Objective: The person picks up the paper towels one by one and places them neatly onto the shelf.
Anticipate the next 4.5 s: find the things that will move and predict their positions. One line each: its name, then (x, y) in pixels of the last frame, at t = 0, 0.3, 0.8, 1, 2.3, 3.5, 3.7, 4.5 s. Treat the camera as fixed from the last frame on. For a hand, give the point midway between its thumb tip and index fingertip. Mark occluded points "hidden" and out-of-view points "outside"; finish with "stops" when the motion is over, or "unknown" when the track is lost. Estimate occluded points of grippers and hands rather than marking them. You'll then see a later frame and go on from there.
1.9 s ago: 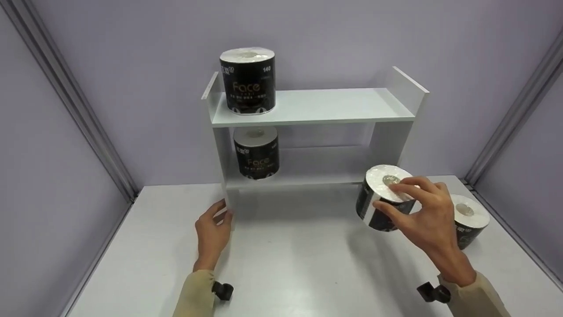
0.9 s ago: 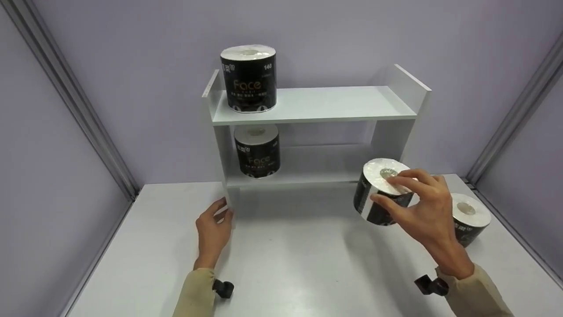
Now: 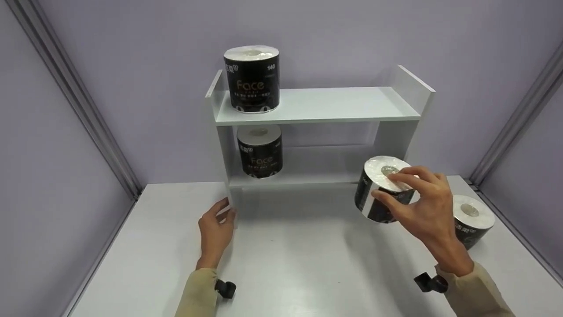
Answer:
black-wrapped paper roll: (384, 189) (384, 187) (383, 184) (384, 181) (380, 175) (373, 168) (371, 167) (367, 166)
right hand: (380, 185) (379, 182) (379, 180) (380, 176) (376, 168) (368, 162) (366, 160) (362, 158)

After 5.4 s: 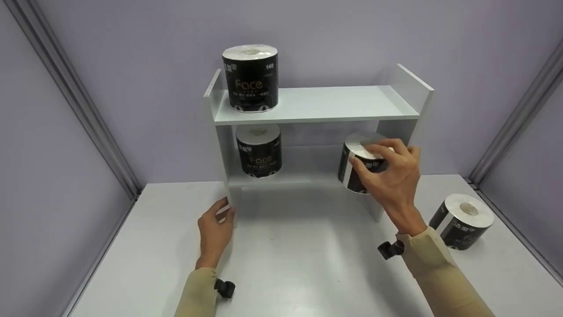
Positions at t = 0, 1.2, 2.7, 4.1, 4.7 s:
right hand: (358, 153) (369, 157) (362, 153) (365, 155) (367, 155)

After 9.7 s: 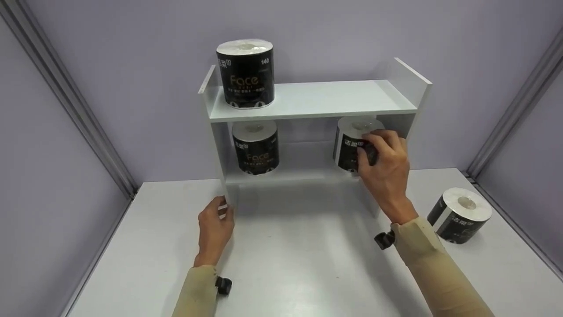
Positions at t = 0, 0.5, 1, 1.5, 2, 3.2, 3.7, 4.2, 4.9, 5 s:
right hand: (360, 142) (361, 141) (360, 139) (361, 141) (365, 145) (378, 158) (383, 160) (394, 164) (404, 175) (406, 175)

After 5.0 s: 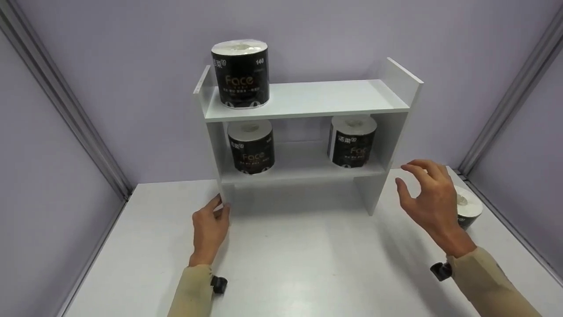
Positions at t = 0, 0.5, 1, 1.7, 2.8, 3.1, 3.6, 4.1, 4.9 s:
right hand: (399, 173) (410, 179) (418, 181) (429, 185) (446, 192) (451, 195) (454, 200) (455, 203) (450, 208)

